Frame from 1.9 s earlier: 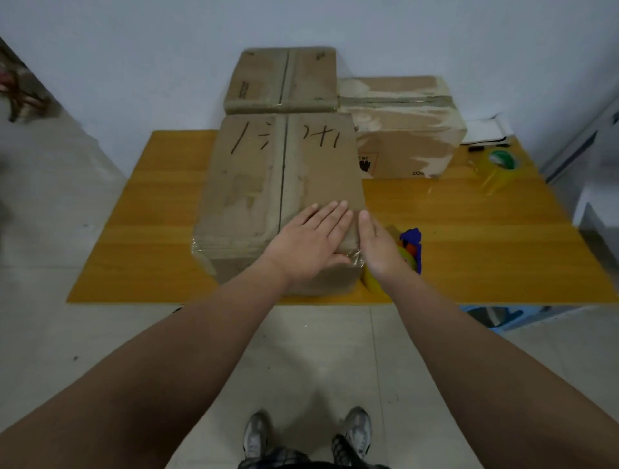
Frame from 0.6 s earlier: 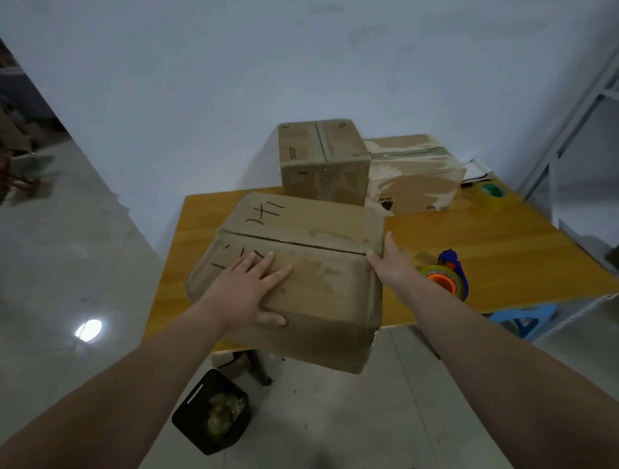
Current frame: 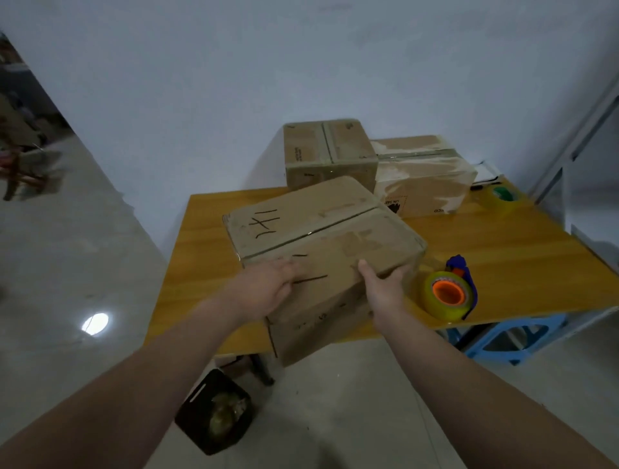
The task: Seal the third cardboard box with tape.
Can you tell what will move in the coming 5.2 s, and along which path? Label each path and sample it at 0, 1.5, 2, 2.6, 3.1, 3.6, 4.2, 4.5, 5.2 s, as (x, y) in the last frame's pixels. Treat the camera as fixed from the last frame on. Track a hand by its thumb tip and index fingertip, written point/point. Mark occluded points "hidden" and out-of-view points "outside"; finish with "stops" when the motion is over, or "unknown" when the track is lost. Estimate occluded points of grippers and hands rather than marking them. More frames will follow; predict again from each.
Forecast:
cardboard box with black handwriting: (324, 259) (360, 247) stops
blue and orange tape dispenser with tape roll: (450, 290) (498, 270) (455, 300) (376, 339) (411, 305) (370, 279) (364, 275) stops
left hand: (293, 279)/(305, 270) (441, 282)/(423, 257) (444, 255)/(441, 292) (352, 262)/(349, 291) (295, 266)/(292, 291) (285, 279)/(261, 307) (281, 286)/(262, 308) (300, 292)/(294, 320) (296, 290)/(303, 326)
right hand: (362, 258)/(409, 265) (509, 277)/(514, 244) (462, 302)/(465, 253) (368, 347)/(373, 266) (395, 322)/(376, 264) (369, 279)/(331, 256) (361, 277)/(327, 261) stops

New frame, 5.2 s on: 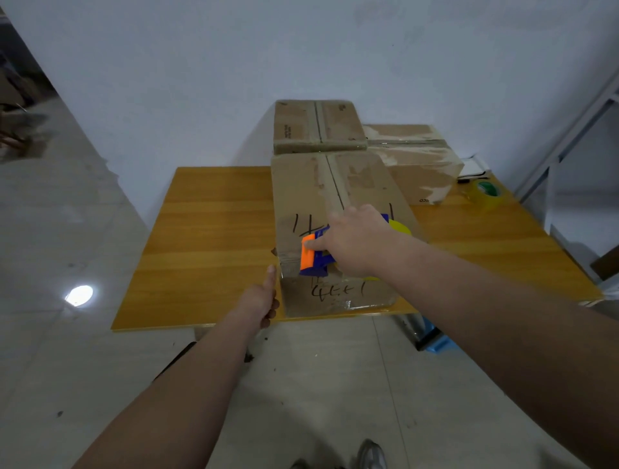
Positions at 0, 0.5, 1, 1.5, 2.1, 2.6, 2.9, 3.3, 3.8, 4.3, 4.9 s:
blue and orange tape dispenser with tape roll: (335, 251) (332, 250) (331, 252) (334, 252) (337, 249) (427, 240) (425, 246) (428, 247) (495, 235) (493, 241) (509, 242)
right hand: (334, 255)/(302, 234) (334, 257)/(301, 234) (335, 262)/(301, 234) (332, 259)/(303, 236) (330, 261)/(304, 234) (406, 255)/(378, 229) (400, 253)/(375, 234) (402, 252)/(377, 235) (459, 251)/(426, 222) (456, 245)/(425, 232) (462, 256)/(431, 231)

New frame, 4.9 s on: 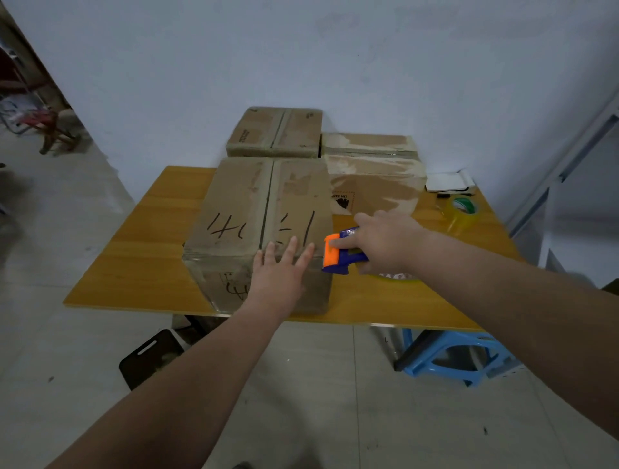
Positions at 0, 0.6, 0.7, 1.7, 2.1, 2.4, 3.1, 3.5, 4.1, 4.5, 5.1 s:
blue and orange tape dispenser with tape roll: (360, 252) (407, 259) (405, 261) (374, 289) (373, 296) stops
left hand: (303, 279)/(310, 237) (323, 277)/(329, 236) (320, 273)/(329, 236) (312, 282)/(318, 248) (307, 281)/(319, 248) (306, 271)/(322, 235) (309, 273)/(322, 238) (309, 272)/(322, 238) (310, 272)/(324, 237) (310, 269)/(325, 237) (267, 271)/(280, 237)
right hand: (349, 265)/(325, 238) (398, 268)/(372, 243) (397, 271)/(371, 245) (381, 273)/(390, 288) (354, 270)/(374, 250) (320, 272)/(344, 239) (333, 283)/(335, 259) (314, 310)/(332, 260) (326, 275)/(331, 253) (318, 261)/(337, 223) (320, 260)/(320, 228)

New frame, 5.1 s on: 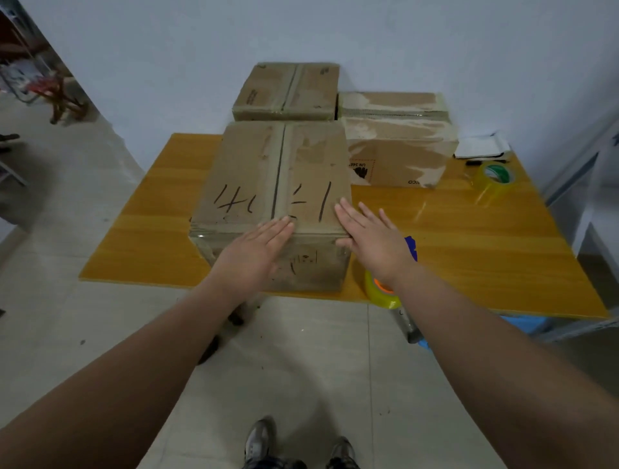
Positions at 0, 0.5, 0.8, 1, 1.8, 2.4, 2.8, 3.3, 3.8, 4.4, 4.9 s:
cardboard box with black handwriting: (277, 203) (277, 203) (277, 203) (277, 203) (277, 203) (277, 203) (277, 203) (277, 203) (277, 203) (273, 203) (154, 206)
left hand: (279, 249)/(293, 212) (202, 248)/(208, 207) (208, 238)/(218, 206) (207, 242)/(222, 216) (221, 252)/(229, 199) (277, 241)/(282, 198) (320, 224)/(323, 192) (326, 240)/(322, 200) (326, 240)/(324, 198) (202, 238)/(208, 206) (116, 252)/(111, 220)
right hand: (337, 238)/(336, 202) (278, 257)/(270, 209) (225, 245)/(228, 203) (219, 247)/(231, 208) (221, 245)/(243, 198) (287, 245)/(305, 203) (333, 209)/(329, 198) (328, 253)/(333, 208) (342, 206)/(348, 187) (336, 209)/(354, 216) (200, 219)/(231, 217)

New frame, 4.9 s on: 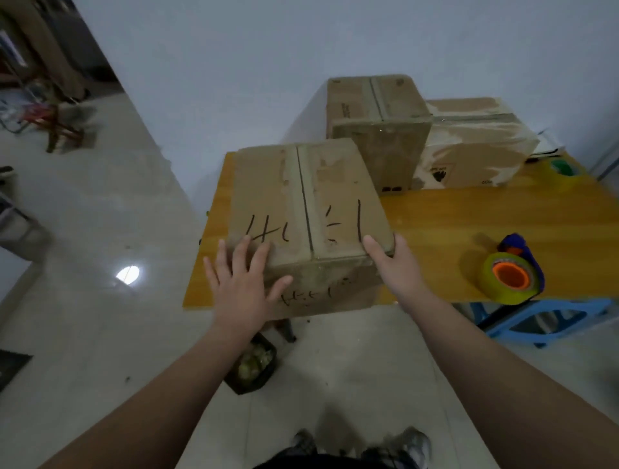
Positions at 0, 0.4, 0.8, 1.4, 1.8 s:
cardboard box with black handwriting: (308, 224) (246, 200) (270, 139) (278, 120) (295, 128)
left hand: (289, 275)/(263, 243) (294, 246)/(283, 210) (299, 177)/(292, 153) (322, 167)/(310, 137) (430, 228)/(426, 209)
right hand: (366, 233)/(378, 229) (313, 206)/(322, 211) (344, 162)/(345, 160) (375, 183)/(379, 175) (477, 273)/(510, 256)

